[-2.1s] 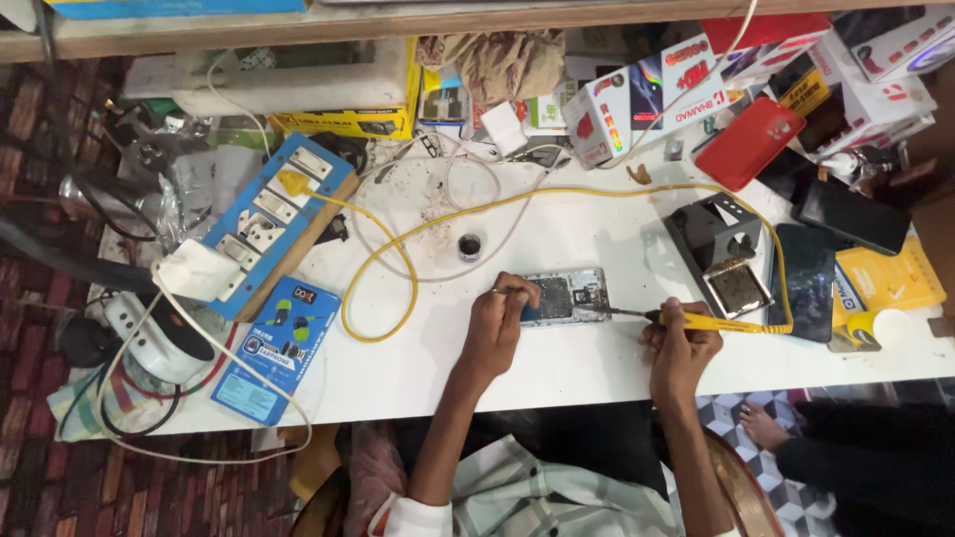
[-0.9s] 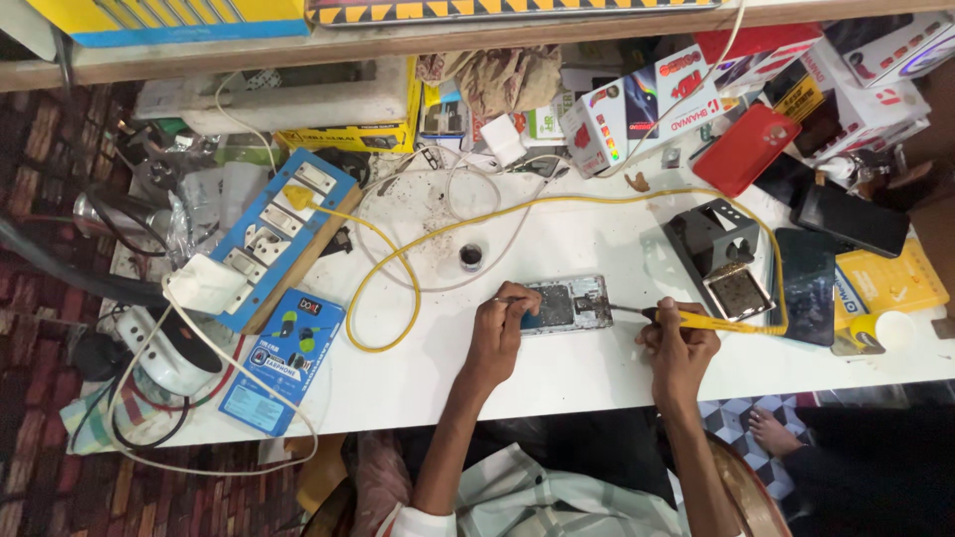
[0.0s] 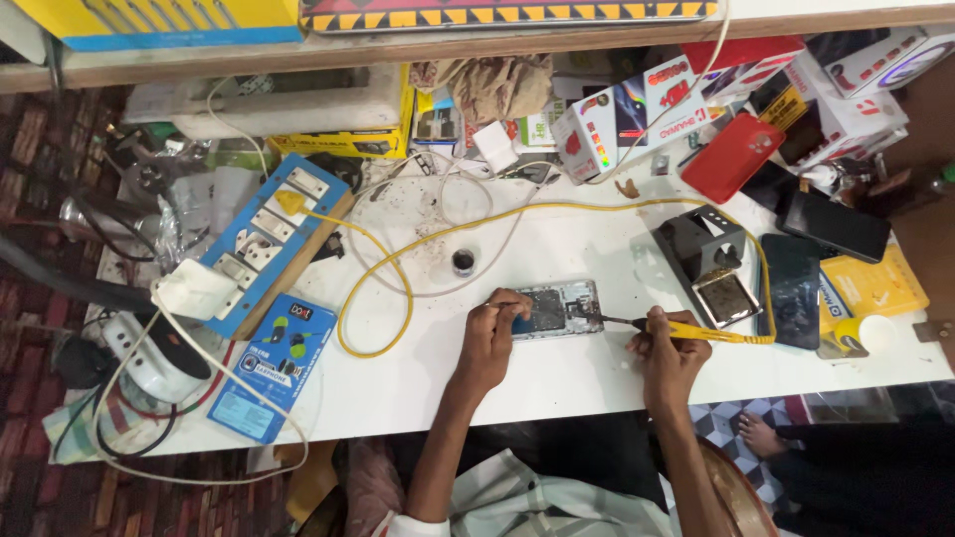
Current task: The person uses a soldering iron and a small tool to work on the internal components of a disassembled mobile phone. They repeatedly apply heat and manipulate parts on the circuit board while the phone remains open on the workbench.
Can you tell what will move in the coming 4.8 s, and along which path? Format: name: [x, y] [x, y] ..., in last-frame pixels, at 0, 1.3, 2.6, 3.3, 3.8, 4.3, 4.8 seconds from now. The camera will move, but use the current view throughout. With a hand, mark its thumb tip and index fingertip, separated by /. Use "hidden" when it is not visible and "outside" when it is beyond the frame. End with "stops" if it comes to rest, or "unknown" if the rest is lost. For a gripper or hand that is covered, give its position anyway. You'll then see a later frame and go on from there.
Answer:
yellow soldering iron: [676, 330] [678, 321] [679, 315] [685, 340] [664, 338] stops
right hand: [657, 309]/[648, 322] [663, 302]/[649, 313] [684, 307]/[661, 300] [676, 322]/[667, 329] [648, 322]/[637, 325] [649, 323]/[639, 324] [640, 327]/[631, 327]

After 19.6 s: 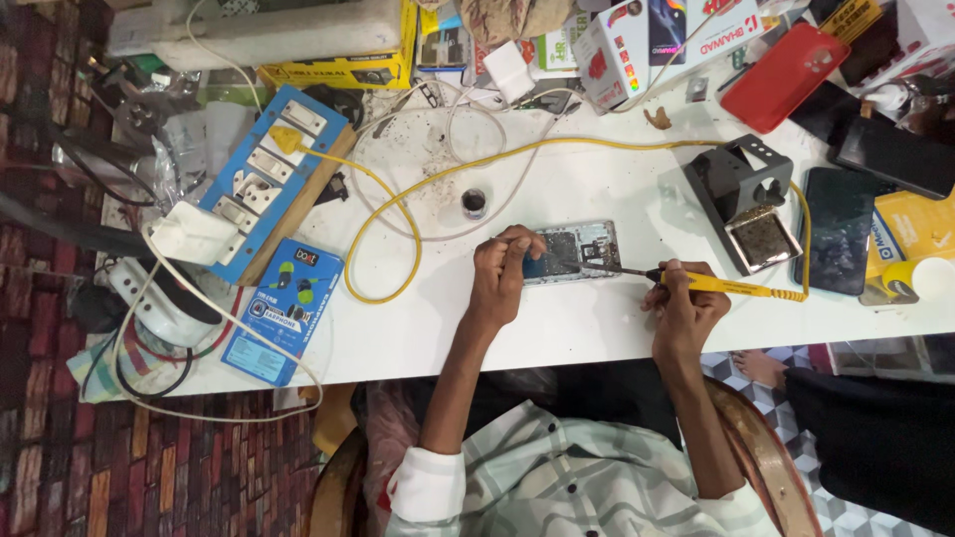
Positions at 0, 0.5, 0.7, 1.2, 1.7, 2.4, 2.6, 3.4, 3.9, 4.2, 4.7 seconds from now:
right hand: [674, 263]/[662, 270] [676, 263]/[663, 272] [673, 264]/[660, 270] [675, 268]/[665, 276] [677, 265]/[667, 273] [686, 265]/[673, 275] [686, 266]/[679, 271] [676, 266]/[670, 273] [678, 268]/[681, 272] [674, 268]/[678, 277] [682, 270]/[686, 275]

